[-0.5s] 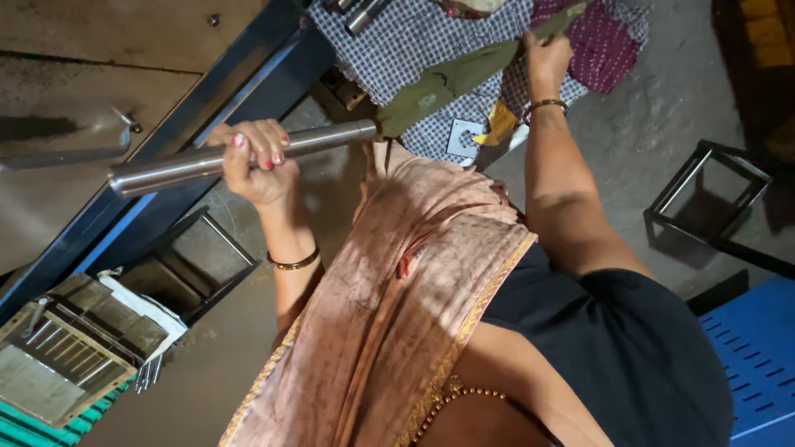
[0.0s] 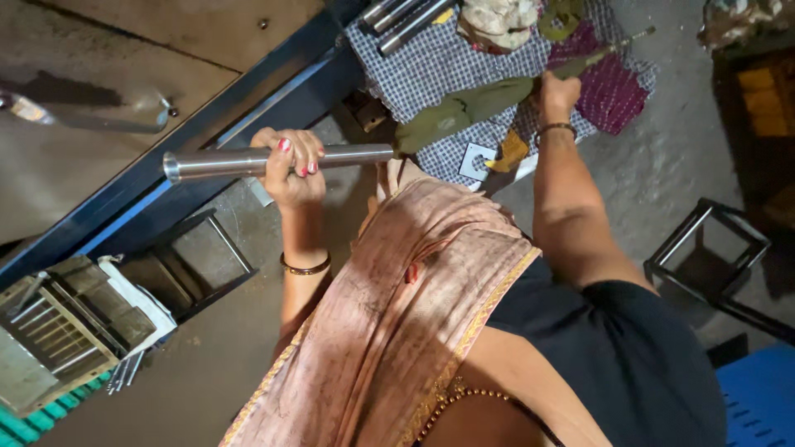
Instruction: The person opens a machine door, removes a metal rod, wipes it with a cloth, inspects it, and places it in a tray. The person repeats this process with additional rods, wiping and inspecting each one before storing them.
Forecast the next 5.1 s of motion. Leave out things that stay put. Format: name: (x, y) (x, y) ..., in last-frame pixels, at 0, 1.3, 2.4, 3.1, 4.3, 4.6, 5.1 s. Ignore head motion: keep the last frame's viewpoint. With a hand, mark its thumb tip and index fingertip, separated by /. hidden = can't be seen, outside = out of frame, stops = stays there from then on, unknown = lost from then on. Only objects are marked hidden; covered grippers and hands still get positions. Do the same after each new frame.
shiny steel tube: (280, 160) (203, 192) (151, 197) (204, 173) (350, 112) (413, 115) (402, 164)
olive green cleaning cloth swab: (499, 97) (499, 43) (472, 38) (423, 117) outside outside (493, 79)
left hand: (284, 143)/(282, 147) (177, 180)/(189, 184) (46, 236)/(91, 246) (114, 168)/(155, 187) (378, 95)/(370, 113) (427, 130)/(417, 130) (429, 154)/(422, 149)
right hand: (542, 62)/(546, 68) (451, 72)/(459, 63) (591, 30)/(575, 22) (463, 135)/(444, 101) (457, 84)/(414, 55) (466, 25)/(442, 29) (513, 37)/(503, 42)

